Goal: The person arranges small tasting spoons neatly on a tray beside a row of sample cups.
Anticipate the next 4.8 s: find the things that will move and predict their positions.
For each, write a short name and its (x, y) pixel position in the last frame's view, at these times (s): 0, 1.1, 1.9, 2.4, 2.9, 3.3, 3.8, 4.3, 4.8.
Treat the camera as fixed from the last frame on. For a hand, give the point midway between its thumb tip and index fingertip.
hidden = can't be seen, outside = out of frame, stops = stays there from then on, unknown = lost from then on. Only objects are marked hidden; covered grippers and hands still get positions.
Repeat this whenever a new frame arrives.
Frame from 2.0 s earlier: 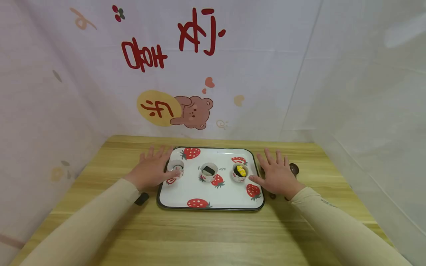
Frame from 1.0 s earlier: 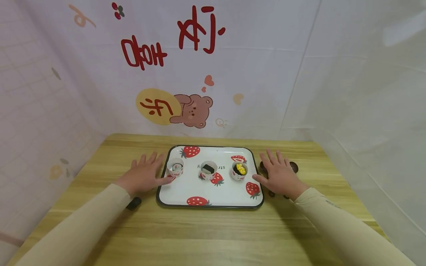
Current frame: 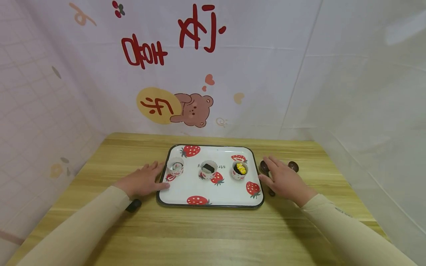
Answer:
right hand: (264, 168) (270, 184) (271, 189) stops

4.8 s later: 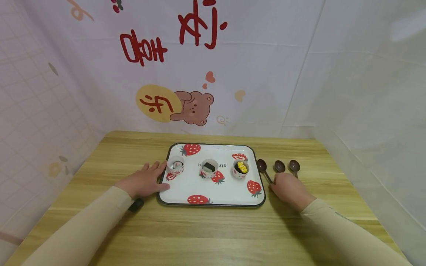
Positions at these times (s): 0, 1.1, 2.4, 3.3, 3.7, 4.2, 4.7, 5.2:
small brown spoon: (266, 174) (263, 162) (242, 159) (223, 163) (215, 164) (206, 167) (200, 168) (197, 168)
right hand: (275, 189) (269, 175) (247, 176) (227, 181) (218, 184) (208, 187) (201, 188) (198, 188)

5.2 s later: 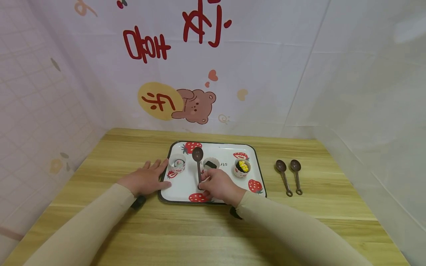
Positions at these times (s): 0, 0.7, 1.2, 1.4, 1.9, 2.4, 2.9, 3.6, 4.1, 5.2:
small brown spoon: (198, 166) (194, 170) (194, 171) stops
right hand: (199, 187) (195, 189) (193, 190) (192, 190) (192, 191) (193, 191) (192, 191) (194, 188) (200, 185) (247, 170)

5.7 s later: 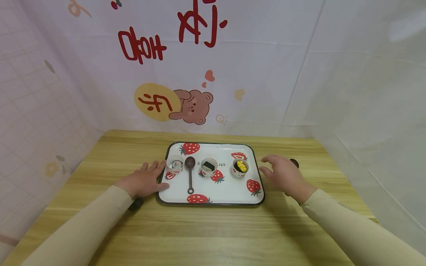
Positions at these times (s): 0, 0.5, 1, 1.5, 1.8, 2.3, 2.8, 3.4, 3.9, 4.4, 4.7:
right hand: (263, 166) (272, 164) (277, 165) (278, 168) (280, 171) (281, 174) (281, 179) (281, 185) (282, 185) (286, 188) (288, 191)

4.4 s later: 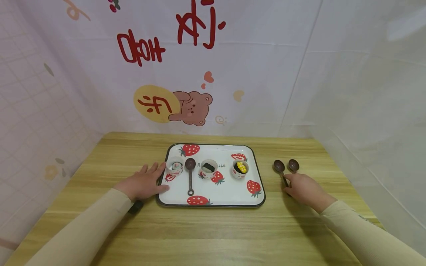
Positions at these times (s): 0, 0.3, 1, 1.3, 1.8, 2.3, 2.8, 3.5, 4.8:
small brown spoon: (283, 176) (283, 176) (280, 176) (280, 176) (279, 173) (276, 166) (272, 162) (266, 161) (245, 163)
right hand: (286, 188) (288, 192) (287, 188) (287, 188) (285, 186) (282, 181) (277, 177) (270, 176) (248, 180)

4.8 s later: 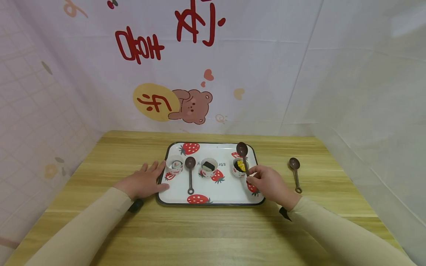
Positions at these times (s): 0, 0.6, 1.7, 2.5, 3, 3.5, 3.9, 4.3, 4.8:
small brown spoon: (245, 162) (239, 165) (227, 169) (224, 171) stops
right hand: (249, 179) (241, 183) (230, 188) (226, 189) stops

